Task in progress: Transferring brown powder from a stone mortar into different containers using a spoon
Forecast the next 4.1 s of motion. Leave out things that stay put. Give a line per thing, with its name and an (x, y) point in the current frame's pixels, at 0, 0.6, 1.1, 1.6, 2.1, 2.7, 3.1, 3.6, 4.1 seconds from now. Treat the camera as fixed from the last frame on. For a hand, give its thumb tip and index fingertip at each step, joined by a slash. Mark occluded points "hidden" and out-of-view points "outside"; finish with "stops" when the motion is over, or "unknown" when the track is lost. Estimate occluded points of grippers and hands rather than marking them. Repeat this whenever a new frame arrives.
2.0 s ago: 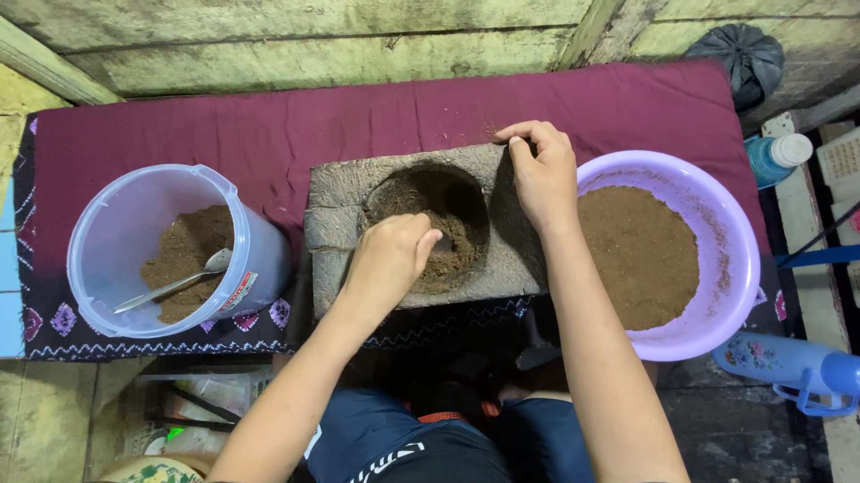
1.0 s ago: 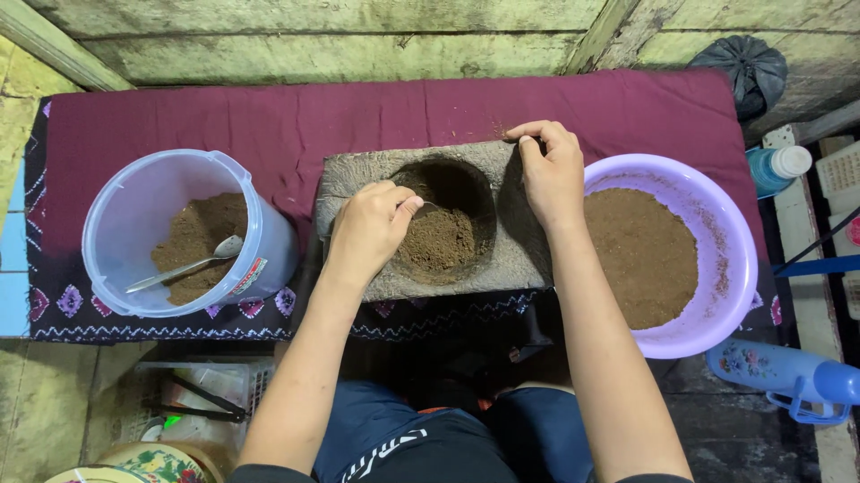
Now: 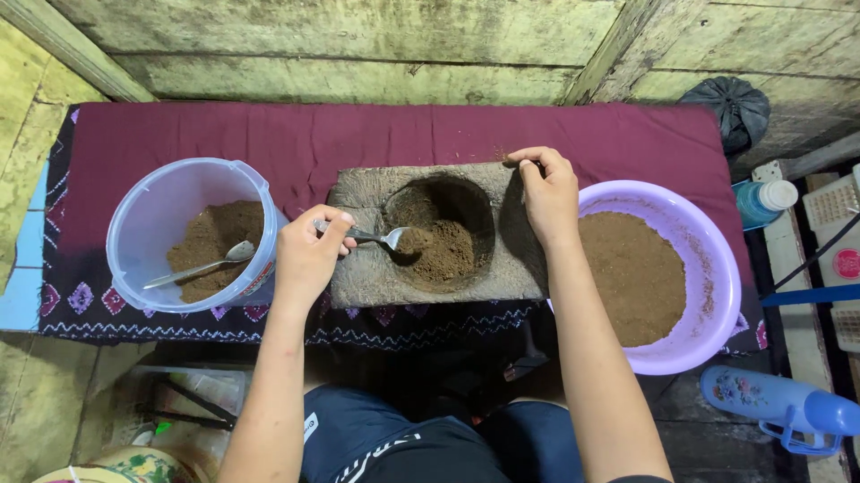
metal spoon: (372, 237) (366, 232) (370, 231) (467, 219) (614, 236) (610, 259) (511, 216) (392, 227) (430, 242)
left hand: (348, 218)/(355, 225) (340, 212)/(347, 219) (341, 209)/(349, 216) (435, 187)/(439, 203) (591, 206)/(591, 218) (606, 266)/(611, 264) (470, 207)/(481, 211) (376, 230)/(372, 240) (421, 247)/(428, 244)
right hand: (525, 165)/(511, 158) (524, 169)/(511, 162) (525, 169)/(511, 162) (602, 200)/(561, 174) (688, 257)/(646, 228) (659, 294)/(655, 275) (629, 268)/(619, 248) (506, 209)/(494, 192) (504, 204)/(489, 195)

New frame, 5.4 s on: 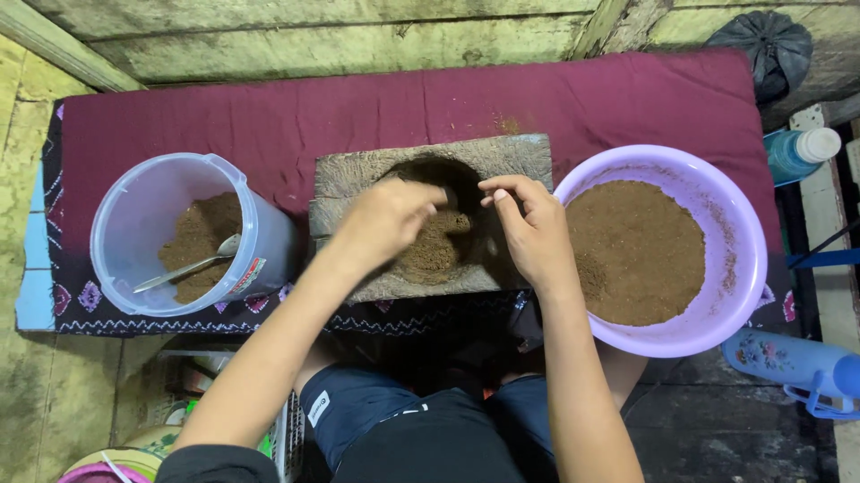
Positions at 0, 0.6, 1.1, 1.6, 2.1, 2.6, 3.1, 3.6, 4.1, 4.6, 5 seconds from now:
metal spoon: (445, 200) (424, 240) (433, 214) (425, 216) (418, 218) (410, 220) (353, 226) (384, 219) (558, 213) (623, 237) (602, 256)
left hand: (426, 209)/(437, 202) (405, 253)/(411, 249) (425, 223)/(418, 227) (419, 235)/(416, 235) (406, 200)/(404, 197) (390, 213)/(399, 216) (340, 218)/(342, 215) (366, 208)/(365, 203) (544, 194)/(544, 192) (620, 224)/(622, 219) (587, 260)/(607, 259)
right hand: (499, 193)/(481, 186) (499, 194)/(479, 188) (500, 194)/(482, 187) (496, 196)/(477, 187) (496, 192)/(476, 185) (501, 193)/(480, 183) (501, 192)/(482, 183) (534, 190)/(499, 163) (644, 202)/(600, 171) (711, 269)/(692, 242) (662, 272)/(654, 249)

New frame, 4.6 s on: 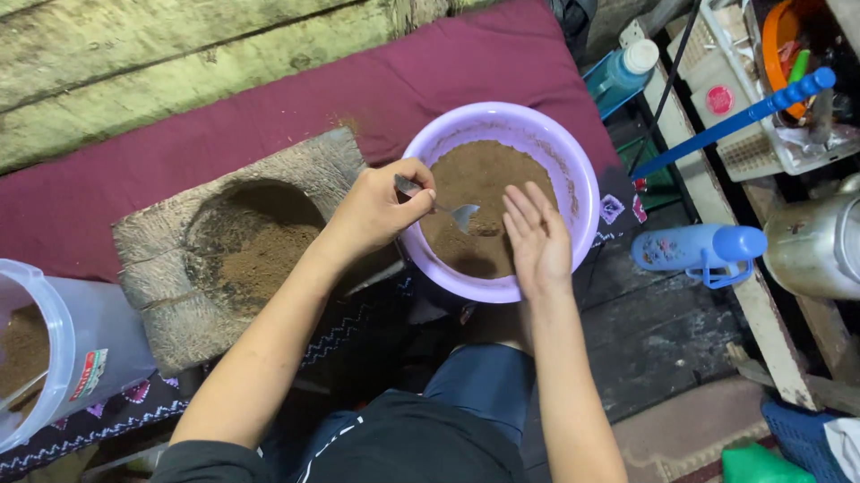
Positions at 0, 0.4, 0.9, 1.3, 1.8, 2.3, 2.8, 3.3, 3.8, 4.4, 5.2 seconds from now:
metal spoon: (441, 207) (445, 227) (423, 212) (194, 251) (237, 273) (242, 260) (248, 248) (256, 267) (256, 261) (219, 244) hidden
left hand: (433, 196)/(433, 190) (433, 235)/(451, 228) (402, 230)/(417, 213) (168, 273)/(178, 264) (229, 282)/(236, 275) (223, 251)/(229, 242) (245, 270)/(251, 260) (244, 284)/(251, 275) (246, 274)/(250, 271) (203, 255)/(221, 244) (245, 272)/(244, 270)
right hand: (546, 205)/(529, 184) (509, 222)/(497, 202) (500, 221)/(486, 204) (381, 193)/(370, 152) (297, 200)/(274, 178) (298, 197)/(276, 193) stops

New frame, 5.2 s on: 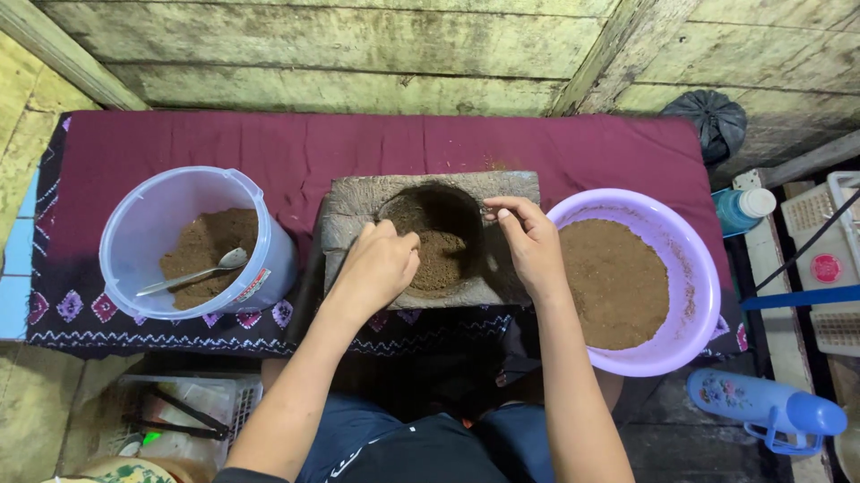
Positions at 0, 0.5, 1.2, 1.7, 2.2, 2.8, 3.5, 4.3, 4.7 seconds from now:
metal spoon: hidden hidden (411, 228) (424, 239) (404, 243) (439, 258) (406, 256) (368, 255) (363, 252)
left hand: (414, 256)/(409, 254) (413, 254)/(409, 257) (404, 239)/(410, 233) (415, 243)/(422, 242) (389, 258)/(396, 248) (420, 267)/(431, 260) (407, 256)/(404, 255) (356, 251)/(359, 254) (348, 251)/(353, 253)

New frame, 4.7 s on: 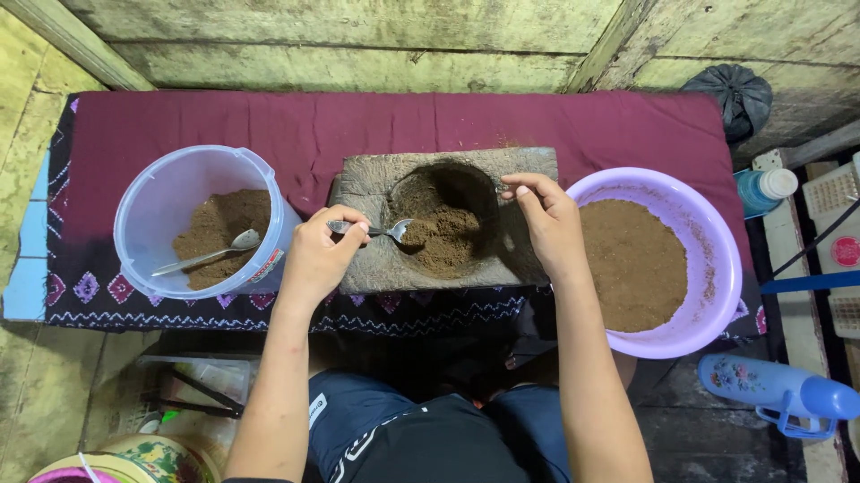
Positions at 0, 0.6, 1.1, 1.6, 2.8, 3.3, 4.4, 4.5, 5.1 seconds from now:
metal spoon: (378, 231) (386, 232) (486, 207) (618, 228) (592, 217) (405, 219) (432, 199) (435, 199) (424, 216)
left hand: (363, 229)/(368, 231) (366, 224)/(374, 222) (471, 193)/(474, 193) (606, 213)/(611, 209) (559, 218)/(578, 212) (386, 212)/(395, 211) (430, 211)/(432, 200) (434, 208)/(436, 204) (420, 209)/(420, 211)
right hand: (521, 190)/(503, 178) (518, 193)/(502, 181) (569, 206)/(532, 181) (682, 254)/(641, 224) (659, 273)/(651, 255) (507, 198)/(510, 162) (519, 185)/(497, 173) (520, 183)/(497, 171) (505, 192)/(491, 181)

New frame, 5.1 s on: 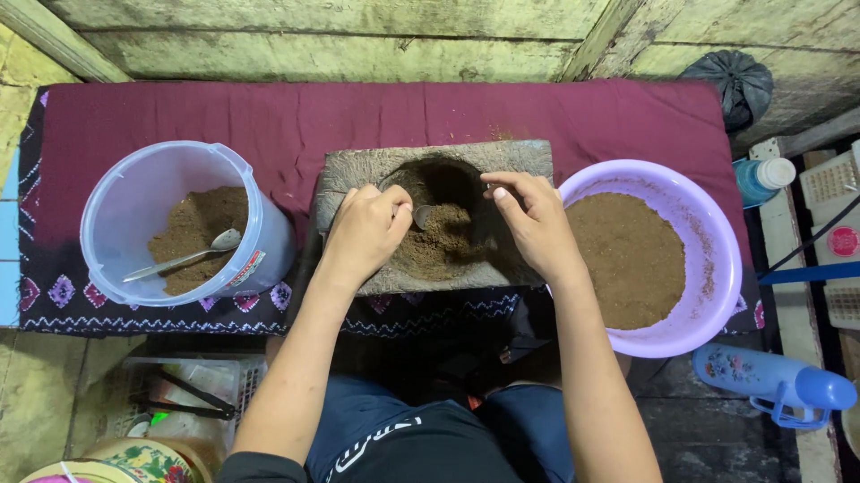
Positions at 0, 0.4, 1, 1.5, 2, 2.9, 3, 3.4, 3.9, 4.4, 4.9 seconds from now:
metal spoon: (413, 215) (406, 219) (364, 219) (456, 198) (604, 227) (607, 242) (603, 225) (388, 207) (425, 212) (421, 201) (412, 223)
left hand: (408, 207)/(408, 209) (381, 207)/(387, 210) (329, 202)/(327, 198) (425, 171)/(425, 162) (583, 200)/(596, 185) (601, 245)/(610, 240) (586, 223)/(594, 218) (372, 198)/(377, 197) (415, 212)/(423, 213) (412, 209)/(415, 206) (406, 207)/(405, 208)
right hand: (497, 190)/(482, 178) (499, 191)/(483, 180) (507, 205)/(491, 171) (554, 199)/(529, 169) (658, 242)/(635, 212) (681, 274)/(682, 256) (680, 266)/(680, 249) (526, 205)/(525, 176) (492, 187)/(514, 146) (488, 178)/(503, 144) (488, 184)/(506, 148)

